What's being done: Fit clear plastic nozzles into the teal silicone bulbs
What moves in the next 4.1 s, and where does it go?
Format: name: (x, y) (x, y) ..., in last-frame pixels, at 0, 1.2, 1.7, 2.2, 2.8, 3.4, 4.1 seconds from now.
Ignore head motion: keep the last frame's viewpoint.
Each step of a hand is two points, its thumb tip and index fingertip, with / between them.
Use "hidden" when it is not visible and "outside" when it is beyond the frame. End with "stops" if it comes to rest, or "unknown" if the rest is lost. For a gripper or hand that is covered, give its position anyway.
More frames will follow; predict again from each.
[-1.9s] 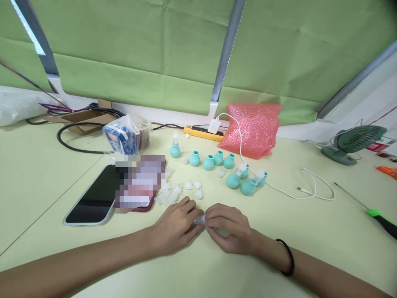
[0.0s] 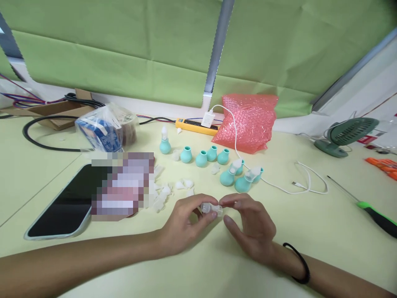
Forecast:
clear plastic nozzle body: (211, 209) (214, 216) (212, 213) (212, 219) (212, 219) (211, 219) (213, 216)
left hand: (217, 214)/(220, 208) (219, 224)/(222, 215) (222, 220)/(223, 216) (221, 225)/(222, 221) (222, 232)/(223, 218) (219, 227)/(222, 223) (196, 168)/(204, 148)
right hand: (229, 219)/(232, 207) (220, 230)/(218, 212) (217, 223)/(216, 211) (217, 227)/(216, 222) (217, 226)/(216, 217) (216, 227)/(216, 219) (215, 222)/(216, 215)

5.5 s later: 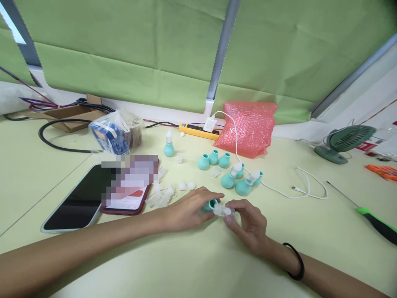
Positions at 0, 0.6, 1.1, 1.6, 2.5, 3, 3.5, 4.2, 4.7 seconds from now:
clear plastic nozzle body: (223, 211) (215, 217) (215, 222) (215, 220) (215, 222) (209, 205) (210, 209) stops
teal silicone bulb: (210, 206) (203, 219) (201, 222) (205, 224) (201, 229) (196, 212) (198, 215) stops
white nozzle tip: (193, 194) (193, 194) (193, 194) (193, 194) (198, 196) (221, 203) (220, 208) stops
left hand: (213, 214)/(227, 199) (210, 224)/(210, 218) (207, 228)/(202, 230) (208, 225)/(203, 226) (216, 233)/(218, 219) (214, 210)/(212, 208) (215, 215)/(214, 213) (213, 216)/(210, 219) (215, 215)/(214, 215)
right hand: (227, 217)/(227, 209) (220, 223)/(217, 214) (220, 231)/(214, 222) (217, 225)/(214, 225) (200, 201)/(197, 197) (221, 213)/(220, 200) (225, 212)/(221, 211) (222, 213)/(219, 212) (221, 213)/(219, 210)

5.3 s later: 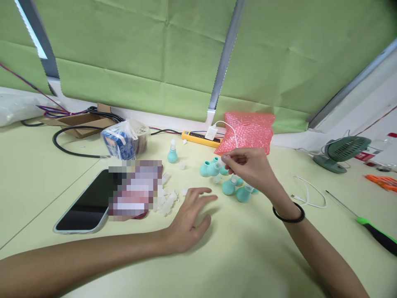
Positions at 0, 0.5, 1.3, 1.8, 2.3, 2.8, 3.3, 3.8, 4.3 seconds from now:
clear plastic nozzle body: (212, 188) (213, 170) stops
teal silicone bulb: (213, 169) (207, 179) stops
white nozzle tip: (221, 161) (218, 163) (213, 166) stops
clear plastic nozzle body: hidden hidden hidden hidden (169, 201) (171, 202) (184, 213) (194, 217) (192, 218)
left hand: (209, 217)/(218, 200) (213, 241)/(215, 236) (213, 250)/(209, 246) (212, 250)/(208, 246) (211, 250)/(207, 249) (211, 251)/(208, 251) (208, 260)/(211, 253) (193, 224)/(199, 213) (192, 222)/(196, 215)
right hand: (225, 160)/(223, 166) (207, 170)/(206, 159) (181, 201)/(176, 192) (180, 201)/(178, 203) (181, 202)/(176, 204) (182, 207)/(172, 209) (192, 212)/(187, 215) (201, 210)/(199, 207) (201, 214)/(201, 213)

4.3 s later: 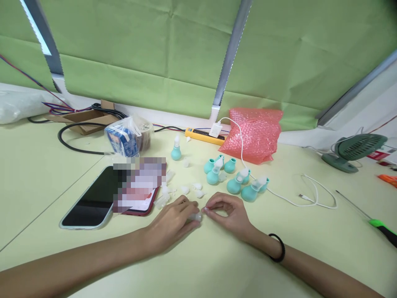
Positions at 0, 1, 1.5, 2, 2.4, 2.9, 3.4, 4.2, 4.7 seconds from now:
right hand: (206, 214)/(207, 212) (207, 221)/(205, 223) (207, 222)/(205, 221) (207, 224)/(201, 222) (210, 223)/(203, 223) (208, 224)/(204, 225) (209, 227)/(202, 227) (205, 228)/(205, 218) (206, 230)/(202, 220)

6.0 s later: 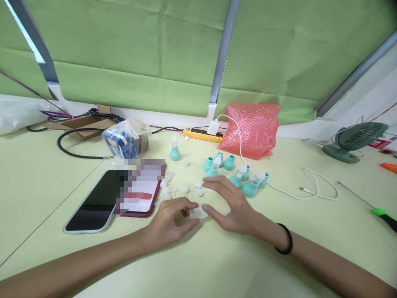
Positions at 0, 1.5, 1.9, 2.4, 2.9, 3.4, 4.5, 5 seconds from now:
clear plastic nozzle body: (198, 213) (193, 202) (199, 215) (206, 223) (205, 234) (206, 242) (214, 214) (208, 216)
teal silicone bulb: (208, 165) (216, 215) (220, 222) (222, 226) (222, 233) (221, 238) (227, 220) (227, 221)
white nozzle tip: (184, 190) (184, 190) (184, 190) (184, 190) (184, 190) (184, 190) (190, 201) (198, 216)
left hand: (197, 219)/(198, 210) (190, 210)/(190, 196) (196, 222)/(199, 206) (200, 230)/(205, 222) (195, 240)/(201, 243) (195, 261)/(202, 253) (186, 202)/(194, 203) (198, 219)/(206, 212)
right hand: (206, 205)/(202, 187) (210, 221)/(207, 209) (213, 223)/(212, 215) (218, 227)/(214, 222) (219, 241)/(214, 240) (214, 257)/(210, 243) (209, 226)/(211, 222) (211, 227)/(209, 215)

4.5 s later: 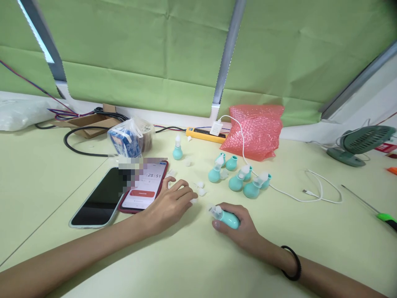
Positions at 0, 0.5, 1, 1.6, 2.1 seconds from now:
clear plastic nozzle body: (216, 213) (211, 215) (211, 220) (214, 221) (241, 181)
teal silicone bulb: (230, 219) (230, 220) (228, 226) (231, 227) (249, 191)
white nozzle tip: (194, 199) (201, 214) (201, 219) (205, 218) (234, 173)
left hand: (190, 200)/(197, 201) (201, 216)/(209, 210) (202, 220)/(209, 217) (204, 224)/(213, 213) (175, 201)/(171, 193)
right hand: (212, 224)/(214, 220) (214, 225)/(212, 213) (213, 227)/(211, 218) (215, 229)/(210, 222) (237, 186)/(239, 183)

